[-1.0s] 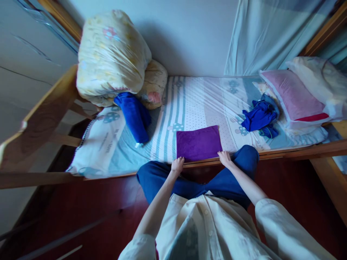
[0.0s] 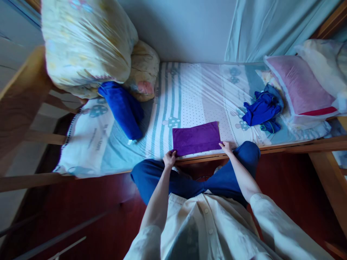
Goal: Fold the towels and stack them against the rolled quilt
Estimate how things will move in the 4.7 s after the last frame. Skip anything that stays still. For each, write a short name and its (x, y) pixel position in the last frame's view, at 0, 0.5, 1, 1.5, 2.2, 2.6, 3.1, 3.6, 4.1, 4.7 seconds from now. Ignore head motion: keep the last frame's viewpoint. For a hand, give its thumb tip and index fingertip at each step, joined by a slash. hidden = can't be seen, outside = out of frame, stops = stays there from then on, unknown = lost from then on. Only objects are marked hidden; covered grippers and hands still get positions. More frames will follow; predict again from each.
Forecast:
left hand: (175, 151)/(175, 155) (175, 151)/(174, 155) (175, 151)/(174, 155) (176, 155)/(175, 148) (182, 150)/(185, 144) (181, 157)/(185, 151) (178, 150)/(177, 148) (174, 148)/(174, 151) stops
right hand: (218, 143)/(222, 146) (218, 143)/(222, 146) (218, 143)/(221, 146) (220, 145)/(218, 140) (216, 147)/(210, 141) (218, 151)/(213, 148) (217, 144)/(217, 143) (217, 141)/(219, 143) stops

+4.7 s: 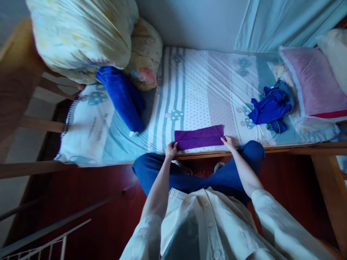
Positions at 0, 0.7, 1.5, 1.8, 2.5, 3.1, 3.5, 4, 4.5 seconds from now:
purple towel: (200, 137) (200, 137) (200, 142) (200, 144) (199, 139) (200, 139) (200, 140) (199, 135) (188, 128)
left hand: (176, 142)/(176, 146) (185, 150)/(188, 140) (185, 151)/(188, 144) (182, 154)/(188, 147) (176, 139)/(176, 145) (175, 140)/(175, 142) (179, 141)/(176, 142) (181, 132)/(179, 129) (173, 119)/(171, 112)
right hand: (220, 137)/(222, 141) (220, 145)/(217, 137) (220, 147)/(215, 139) (222, 147)/(216, 142) (219, 134)/(221, 138) (221, 132)/(223, 135) (223, 142)/(220, 136) (197, 140)/(198, 123) (177, 127)/(179, 121)

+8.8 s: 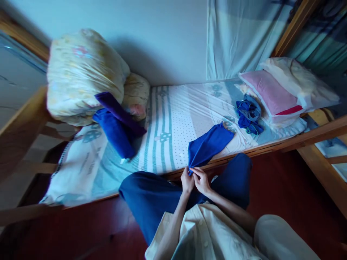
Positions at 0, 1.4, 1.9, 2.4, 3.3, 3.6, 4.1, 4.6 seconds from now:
blue towel: (209, 145) (178, 194) (181, 191) (193, 181) (185, 128) (186, 140) stops
right hand: (194, 174)/(188, 169) (251, 164)/(248, 162) (272, 162)/(267, 160) (266, 146)/(264, 146) (236, 125)/(233, 124) (227, 141)/(225, 139) (234, 149)/(229, 147) (217, 149)/(215, 148)

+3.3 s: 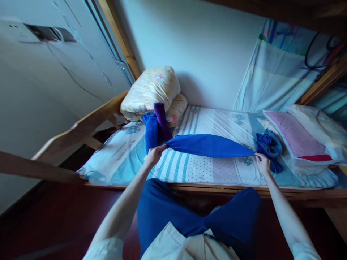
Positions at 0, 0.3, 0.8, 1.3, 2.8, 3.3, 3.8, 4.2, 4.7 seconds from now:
blue towel: (209, 145) (204, 156) (204, 159) (203, 156) stops
left hand: (164, 148)/(168, 148) (168, 166)/(171, 167) (160, 174)/(164, 175) (187, 169)/(188, 163) (190, 175)/(189, 165) (189, 175)/(189, 165) (190, 174)/(189, 165) (201, 167)/(203, 160) (195, 163)/(199, 159)
right hand: (257, 156)/(253, 154) (243, 170)/(241, 168) (248, 181)/(242, 178) (230, 175)/(228, 174) (239, 166)/(238, 160) (227, 163)/(231, 158) (204, 171)/(207, 163) stops

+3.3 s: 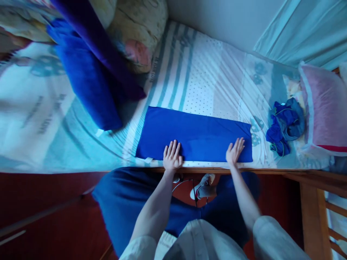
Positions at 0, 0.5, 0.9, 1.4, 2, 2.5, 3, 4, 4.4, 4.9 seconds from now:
left hand: (181, 155)/(180, 142) (181, 155)/(180, 142) (197, 150)/(200, 140) (188, 143)/(194, 136) (136, 136)/(138, 127) (211, 147)/(217, 137) (166, 118)/(164, 108) (189, 141)/(187, 129) stops
right hand: (231, 144)/(237, 137) (200, 151)/(204, 141) (201, 151)/(204, 142) (200, 152)/(204, 142) (200, 152)/(204, 142) (198, 152)/(203, 144) (200, 152)/(204, 142) (201, 150)/(205, 140) (207, 135)/(206, 127) (241, 129)/(244, 123)

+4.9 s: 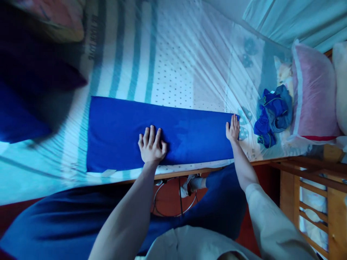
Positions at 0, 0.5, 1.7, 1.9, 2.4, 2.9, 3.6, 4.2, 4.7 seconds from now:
blue towel: (173, 136) (173, 136) (173, 136) (173, 136) (173, 136) (176, 138) (196, 219) hidden hidden
left hand: (165, 141)/(161, 127) (165, 141)/(160, 127) (165, 141)/(160, 128) (172, 150)/(168, 139) (187, 170)/(188, 167) (185, 162)/(188, 161) (175, 203)/(177, 196) unknown
right hand: (228, 122)/(232, 115) (230, 120)/(234, 113) (180, 110)/(182, 107) (181, 111)/(185, 108) (180, 112)/(185, 106) (181, 112)/(182, 107) (187, 110)/(191, 109) (302, 183)/(272, 125) (327, 225)/(306, 168)

